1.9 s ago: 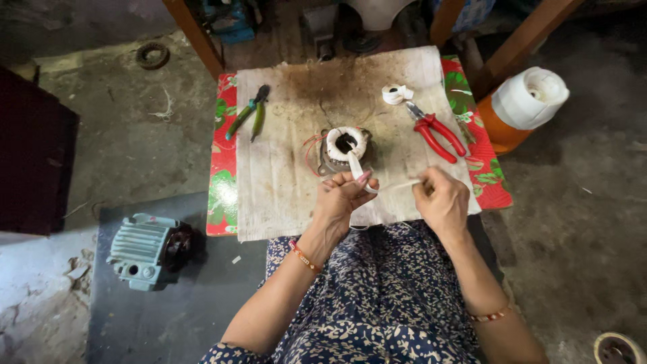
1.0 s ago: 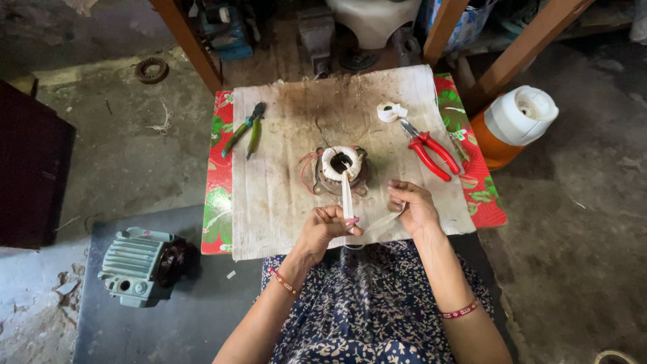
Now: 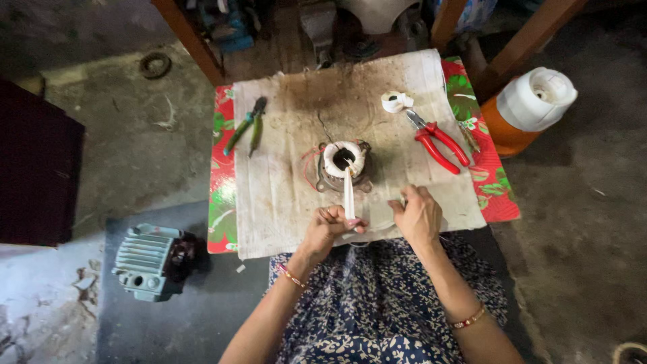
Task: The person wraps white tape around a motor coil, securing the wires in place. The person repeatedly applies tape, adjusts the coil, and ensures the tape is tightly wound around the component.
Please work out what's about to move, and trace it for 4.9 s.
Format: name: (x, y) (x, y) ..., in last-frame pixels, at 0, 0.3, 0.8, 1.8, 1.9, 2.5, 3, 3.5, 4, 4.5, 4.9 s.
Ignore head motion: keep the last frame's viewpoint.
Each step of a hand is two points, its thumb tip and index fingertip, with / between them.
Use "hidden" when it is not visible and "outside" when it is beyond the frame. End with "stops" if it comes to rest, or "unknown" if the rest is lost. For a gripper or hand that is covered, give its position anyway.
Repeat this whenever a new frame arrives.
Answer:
strip of white cloth tape: (350, 200) (351, 199) (349, 196) (349, 195) (349, 196) (350, 195) (352, 195) (354, 193) stops
left hand: (357, 221)/(353, 223) (358, 219)/(355, 222) (356, 215)/(350, 219) (357, 217)/(354, 220) (358, 218)/(355, 220) (359, 218)/(354, 222) (364, 217)/(360, 223) (365, 217)/(358, 224) (364, 213)/(348, 222) (370, 211)/(352, 217) (368, 209)/(353, 217)
right hand: (393, 203)/(403, 197) (392, 192)/(393, 189) (358, 187)/(367, 190) (358, 177)/(363, 175) (358, 181)/(358, 177) (356, 176)/(360, 165) (350, 173)/(331, 156) (354, 167)/(341, 161) (345, 158)/(342, 150) stops

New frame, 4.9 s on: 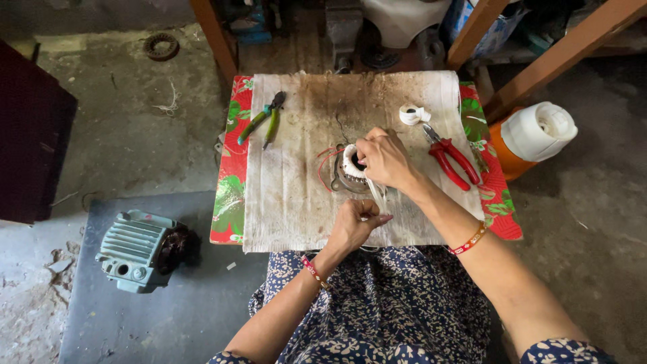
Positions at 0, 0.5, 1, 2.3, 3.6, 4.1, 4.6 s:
motor stator coil wrapped in white tape: (355, 167) (358, 168) (358, 168) (361, 168) (369, 175) stops
left hand: (389, 218)/(371, 224) (387, 222)/(370, 227) (387, 222)/(369, 227) (386, 225)/(374, 222) (373, 155)/(368, 154) (372, 155)/(366, 152) (376, 147)/(369, 148)
right hand: (365, 162)/(364, 158) (366, 165)/(365, 159) (366, 165)/(368, 159) (371, 137)/(378, 134) (380, 151)/(376, 146) (380, 163)/(384, 142) (380, 163)/(382, 140)

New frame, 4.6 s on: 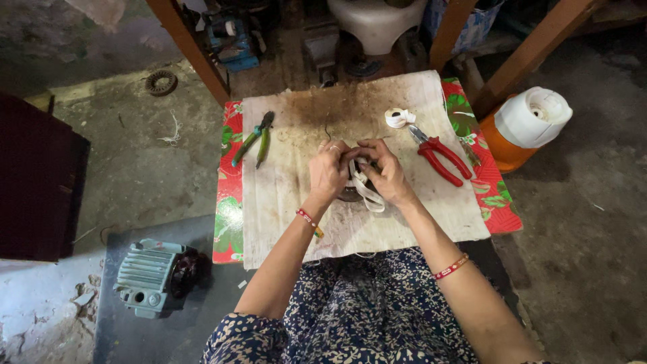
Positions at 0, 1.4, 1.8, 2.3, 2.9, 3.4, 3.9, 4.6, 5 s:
strip of white cloth tape: (367, 193) (347, 148) (367, 117) (348, 145) (347, 146) (355, 143) stops
left hand: (354, 151)/(348, 153) (370, 199)/(351, 172) (369, 201)/(349, 172) (364, 201)/(344, 170) (359, 202)/(345, 170) (357, 203)/(346, 171) (354, 201)/(345, 172) (355, 196)/(355, 184) (362, 197)/(354, 180)
right hand: (362, 166)/(360, 144) (343, 125)/(344, 124) (368, 66)/(372, 68) (371, 150)/(374, 152) (363, 186)/(365, 186) (366, 188)/(365, 181) (370, 188)/(370, 182) (362, 189)/(367, 189) (365, 188)/(369, 189)

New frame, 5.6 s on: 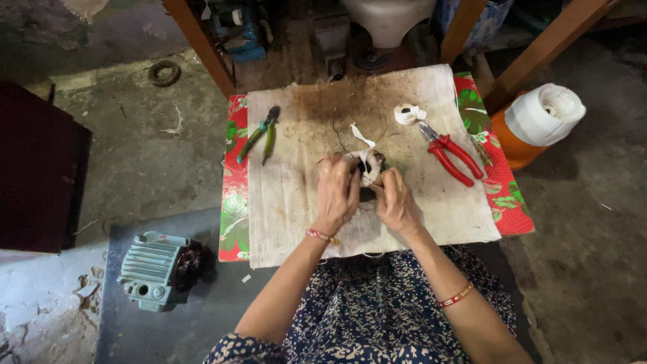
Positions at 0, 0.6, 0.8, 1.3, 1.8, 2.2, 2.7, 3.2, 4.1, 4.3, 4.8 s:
strip of white cloth tape: (365, 141) (371, 141) (372, 142) (368, 141) (362, 140) (361, 145) (350, 144) (355, 140) (355, 163) (352, 160) (355, 165)
left hand: (359, 174)/(357, 161) (371, 160)/(365, 161) (373, 161)/(366, 161) (367, 159)/(355, 161) (366, 154)/(359, 153) (359, 148)/(361, 146) (352, 152)/(344, 143) (376, 187)/(357, 164) (371, 198)/(359, 184) (371, 198)/(362, 183) (369, 192)/(357, 183)
right hand: (379, 185)/(381, 181) (375, 179)/(384, 178) (376, 179)/(383, 179) (375, 180)/(383, 178) (369, 179)/(379, 178) (364, 162)/(369, 154) (355, 155)/(354, 149) (353, 138)/(360, 141) (348, 143)/(360, 150) (344, 141)/(356, 147) (349, 137)/(357, 144)

